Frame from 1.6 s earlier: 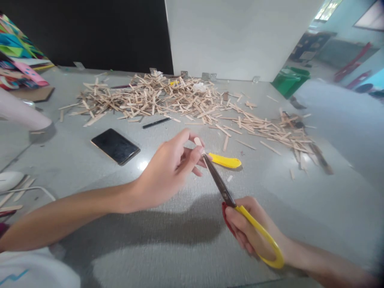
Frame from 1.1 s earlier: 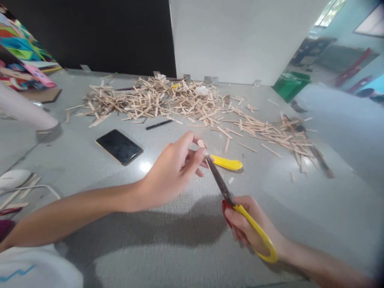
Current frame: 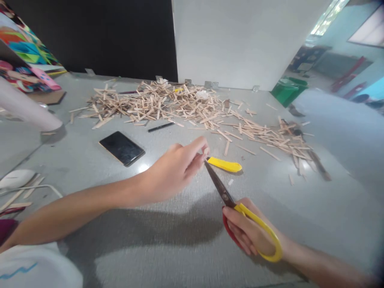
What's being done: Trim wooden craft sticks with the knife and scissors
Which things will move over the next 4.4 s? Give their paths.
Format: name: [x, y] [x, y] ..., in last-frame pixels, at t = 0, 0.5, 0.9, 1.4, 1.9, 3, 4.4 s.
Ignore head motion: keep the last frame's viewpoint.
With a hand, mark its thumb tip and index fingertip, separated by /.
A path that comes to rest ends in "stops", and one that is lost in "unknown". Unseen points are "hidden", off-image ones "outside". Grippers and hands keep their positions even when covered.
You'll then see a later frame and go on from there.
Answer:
left hand: [206, 157]/[203, 161] [206, 153]/[202, 160] [210, 150]/[205, 162] [212, 151]/[204, 166] [210, 152]/[204, 166] [205, 153]/[202, 166] [209, 148]/[206, 159]
right hand: [218, 204]/[247, 244] [217, 203]/[240, 235] [221, 204]/[231, 229] [218, 204]/[233, 229] [217, 203]/[233, 229] [223, 204]/[242, 236] [227, 206]/[239, 238]

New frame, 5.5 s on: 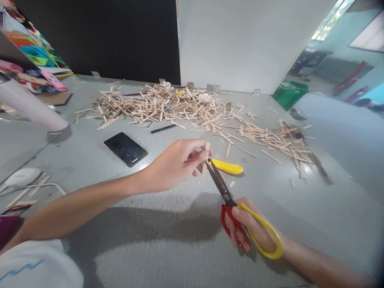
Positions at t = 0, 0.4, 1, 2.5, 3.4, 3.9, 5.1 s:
scissors with yellow and red handles: [230, 203] [231, 203] [231, 204] [231, 192] [235, 205] [233, 207] [229, 206]
wooden craft stick: [206, 158] [207, 158] [209, 158] [205, 155] [205, 157] [203, 162] [197, 167]
left hand: [213, 151]/[210, 163] [213, 152]/[211, 163] [215, 151]/[210, 162] [211, 144]/[208, 146] [214, 148]/[214, 154] [214, 155]/[212, 165] [205, 166]/[193, 176]
right hand: [226, 207]/[234, 236] [223, 204]/[236, 234] [222, 202]/[237, 237] [223, 191]/[237, 222] [238, 205]/[242, 239] [233, 208]/[245, 242] [223, 207]/[243, 236]

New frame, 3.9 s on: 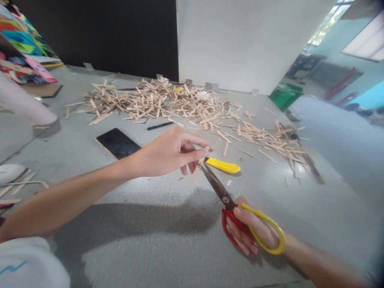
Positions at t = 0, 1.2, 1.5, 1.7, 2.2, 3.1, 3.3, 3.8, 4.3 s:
scissors with yellow and red handles: [230, 206] [226, 205] [227, 202] [229, 199] [226, 214] [229, 205] stops
wooden craft stick: [202, 160] [195, 166] [195, 165] [198, 162] [196, 140] [202, 161] stops
left hand: [213, 153]/[210, 164] [204, 164]/[191, 174] [204, 161]/[192, 171] [204, 154]/[192, 168] [198, 130]/[194, 142] [206, 152]/[197, 165] stops
right hand: [230, 207]/[242, 240] [220, 206]/[240, 234] [222, 204]/[242, 232] [224, 201]/[246, 230] [217, 221]/[239, 247] [221, 207]/[237, 236] [219, 206]/[237, 237] [215, 206]/[237, 236] [218, 204]/[239, 235]

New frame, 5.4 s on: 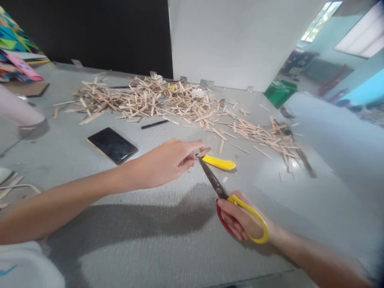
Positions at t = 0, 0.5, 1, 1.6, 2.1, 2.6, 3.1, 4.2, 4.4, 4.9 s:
scissors with yellow and red handles: [224, 197] [229, 195] [225, 197] [223, 196] [218, 188] [220, 188] [241, 162] [222, 196] [220, 198] [218, 198]
wooden craft stick: [200, 154] [196, 145] [202, 153] [200, 157] [188, 165] [186, 164] [185, 167] [185, 164] [185, 167] [187, 170]
left hand: [196, 159]/[205, 158] [195, 149]/[199, 144] [198, 159]/[205, 155] [194, 161]/[204, 159] [194, 170]/[189, 165] [190, 169]/[189, 165] [191, 173]/[189, 168] [183, 172]/[188, 159] [183, 174]/[188, 159] [184, 176]/[188, 160]
right hand: [214, 199]/[236, 227] [230, 197]/[238, 227] [219, 201]/[233, 229] [214, 198]/[237, 226] [213, 190]/[224, 214] [217, 191]/[225, 215] [238, 166]/[247, 172] [216, 207]/[235, 212] [216, 208]/[235, 212] [212, 207]/[234, 212]

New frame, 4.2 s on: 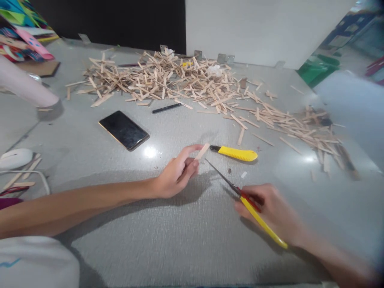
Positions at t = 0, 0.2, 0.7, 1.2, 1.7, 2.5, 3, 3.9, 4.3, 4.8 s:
left hand: [197, 164]/[204, 149] [198, 165]/[203, 149] [199, 168]/[203, 150] [199, 166]/[204, 151] [199, 167]/[204, 152] [199, 166]/[206, 151] [199, 161]/[204, 155] [198, 158]/[200, 154] [199, 161]/[201, 156] [197, 164]/[200, 158]
right hand: [233, 203]/[255, 211] [232, 204]/[255, 211] [227, 203]/[253, 212] [228, 201]/[253, 211] [228, 200]/[253, 212] [229, 197]/[254, 208] [230, 196]/[255, 206] [228, 196]/[248, 204] [229, 201]/[250, 206] [229, 201]/[251, 208]

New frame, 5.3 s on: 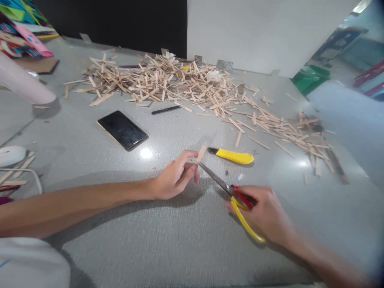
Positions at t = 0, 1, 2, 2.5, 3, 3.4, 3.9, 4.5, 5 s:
left hand: [196, 168]/[199, 160] [194, 167]/[200, 161] [194, 167]/[201, 161] [193, 167]/[201, 161] [199, 159]/[201, 169] [203, 160]/[198, 174] [202, 161]/[205, 165] [202, 164]/[207, 161] [200, 161]/[202, 162]
right hand: [224, 202]/[247, 212] [225, 201]/[247, 209] [226, 199]/[248, 207] [225, 200]/[247, 209] [226, 196]/[250, 208] [227, 196]/[249, 209] [227, 193]/[246, 207] [225, 194]/[240, 204] [224, 195]/[238, 201]

